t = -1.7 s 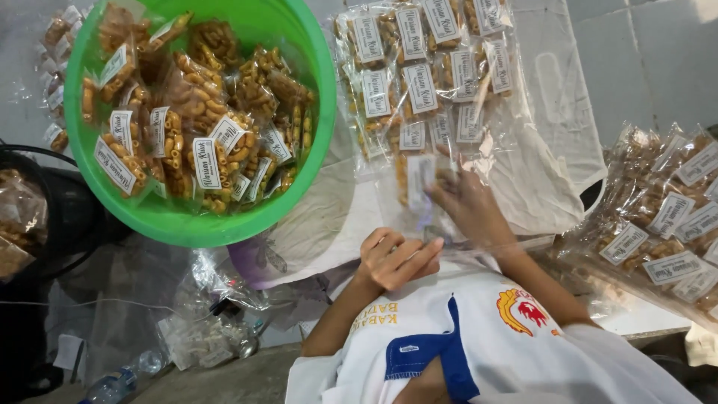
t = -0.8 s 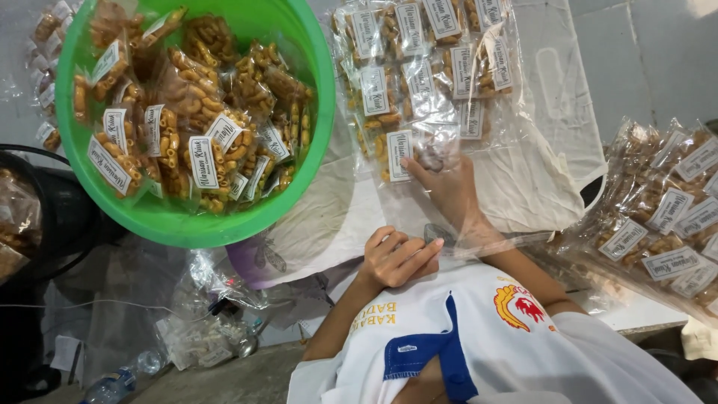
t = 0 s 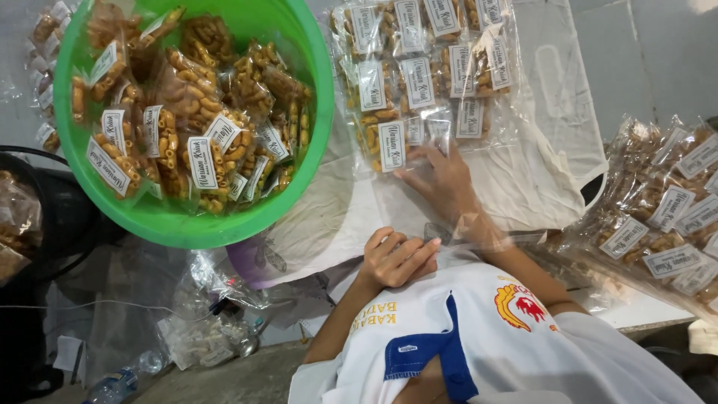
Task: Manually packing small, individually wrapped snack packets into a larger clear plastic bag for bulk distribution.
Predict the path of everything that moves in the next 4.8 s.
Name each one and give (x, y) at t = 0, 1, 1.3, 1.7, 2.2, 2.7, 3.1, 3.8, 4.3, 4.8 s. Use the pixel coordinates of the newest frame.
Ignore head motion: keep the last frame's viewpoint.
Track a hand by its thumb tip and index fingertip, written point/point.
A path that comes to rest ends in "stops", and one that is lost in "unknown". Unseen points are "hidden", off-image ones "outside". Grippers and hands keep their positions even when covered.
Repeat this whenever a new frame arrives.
large clear plastic bag: (430, 103) (436, 97) stops
small labeled snack packet: (387, 147) (402, 130) (402, 130) (402, 130) (396, 120) (399, 115) stops
small labeled snack packet: (227, 136) (227, 136) (227, 136) (227, 136) (227, 136) (227, 136) (234, 125) (337, 183) (417, 195) (484, 275)
left hand: (435, 252)/(437, 240) (417, 225)/(426, 222) (418, 218)/(426, 210) (433, 212)/(430, 201) (435, 217)/(433, 207) (339, 206)/(321, 192) (257, 139)/(220, 118) (311, 186)/(322, 206) (397, 196)/(407, 213) (432, 223)/(434, 207)

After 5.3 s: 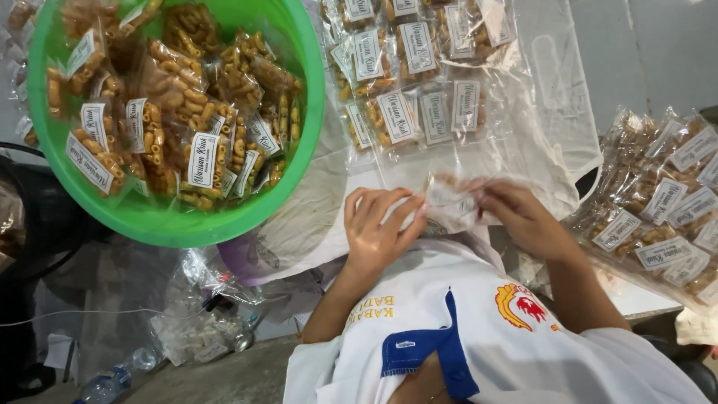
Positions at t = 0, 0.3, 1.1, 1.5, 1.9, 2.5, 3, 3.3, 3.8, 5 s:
small labeled snack packet: (451, 204) (445, 133) (433, 112) (432, 113) (432, 112) (429, 112) (449, 105) stops
small labeled snack packet: (209, 162) (209, 162) (209, 162) (209, 162) (209, 162) (209, 162) (209, 162) (203, 142) (170, 115) (421, 226)
left hand: (424, 201)/(424, 196) (429, 214)/(427, 210) (429, 241)/(413, 195) (389, 189)/(377, 159) (389, 174)/(364, 142) (382, 175)/(366, 141) (274, 172)/(264, 153) (229, 152)/(187, 129) (188, 150)/(146, 107) (425, 235)/(419, 207)
right hand: (481, 199)/(466, 202) (459, 150)/(464, 149) (443, 121)/(452, 125) (419, 146)/(438, 118) (400, 168)/(387, 136) (428, 161)/(422, 120) (457, 256)/(433, 224) (483, 293)/(442, 254) (482, 286)/(443, 257) (439, 232)/(433, 200)

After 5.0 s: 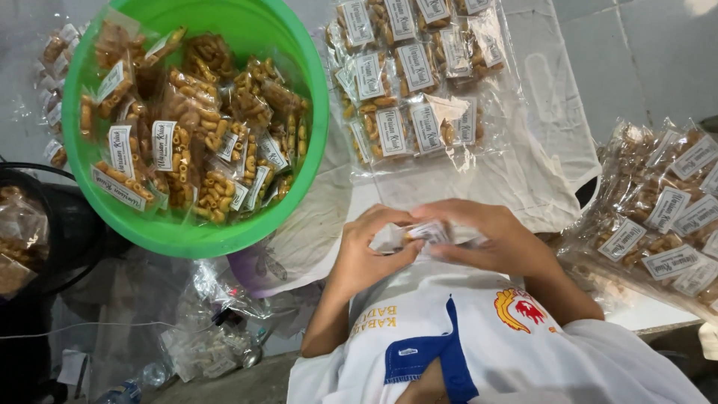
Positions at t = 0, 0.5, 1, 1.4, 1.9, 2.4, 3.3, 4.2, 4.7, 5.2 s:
large clear plastic bag: (422, 103) (422, 103) (422, 103) (422, 103) (425, 72) (432, 81) (429, 79) stops
small labeled snack packet: (417, 235) (419, 212) (412, 221) (419, 223) (466, 283) (462, 194) (477, 123) (468, 106) (471, 101) (468, 93)
left hand: (422, 244)/(415, 216) (404, 217)/(391, 192) (423, 230)/(408, 201) (434, 238)/(416, 199) (437, 212)/(441, 197) (443, 200)/(440, 197) (438, 209)/(435, 208) (434, 216)/(433, 216) stops
right hand: (435, 240)/(427, 209) (439, 212)/(436, 170) (428, 235)/(423, 215) (440, 234)/(431, 205) (482, 258)/(465, 258) (482, 193)/(468, 183) (491, 137)/(506, 125) (476, 135)/(492, 120) (448, 141)/(457, 107) (459, 135)/(463, 105)

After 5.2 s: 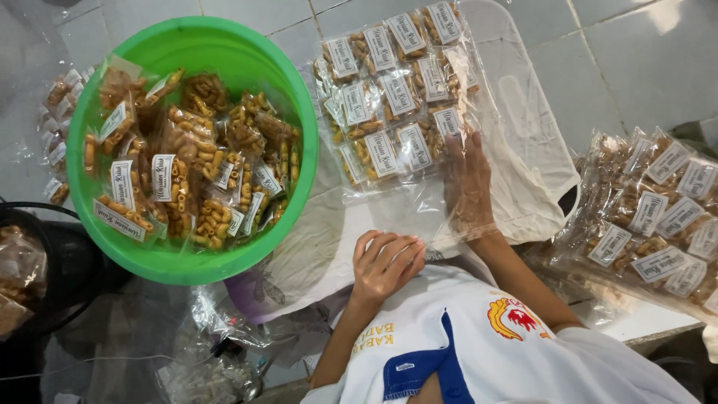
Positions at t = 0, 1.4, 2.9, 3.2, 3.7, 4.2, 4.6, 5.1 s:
large clear plastic bag: (407, 121) (391, 125) (391, 125) (399, 127) (396, 127) (400, 125) stops
small labeled snack packet: (192, 140) (192, 140) (399, 212) (475, 273) (438, 253) (450, 192) (464, 153) (470, 133)
left hand: (423, 243)/(421, 244) (282, 220)/(257, 206) (393, 235)/(374, 182) (435, 259)/(437, 229) (428, 218)/(425, 210) (423, 225)/(420, 220) stops
right hand: (447, 164)/(449, 136) (488, 304)/(457, 302) (432, 229)/(425, 191) (494, 270)/(473, 224) (457, 250)/(443, 247) (451, 208)/(449, 179) (479, 163)/(478, 165) (480, 161)/(473, 161)

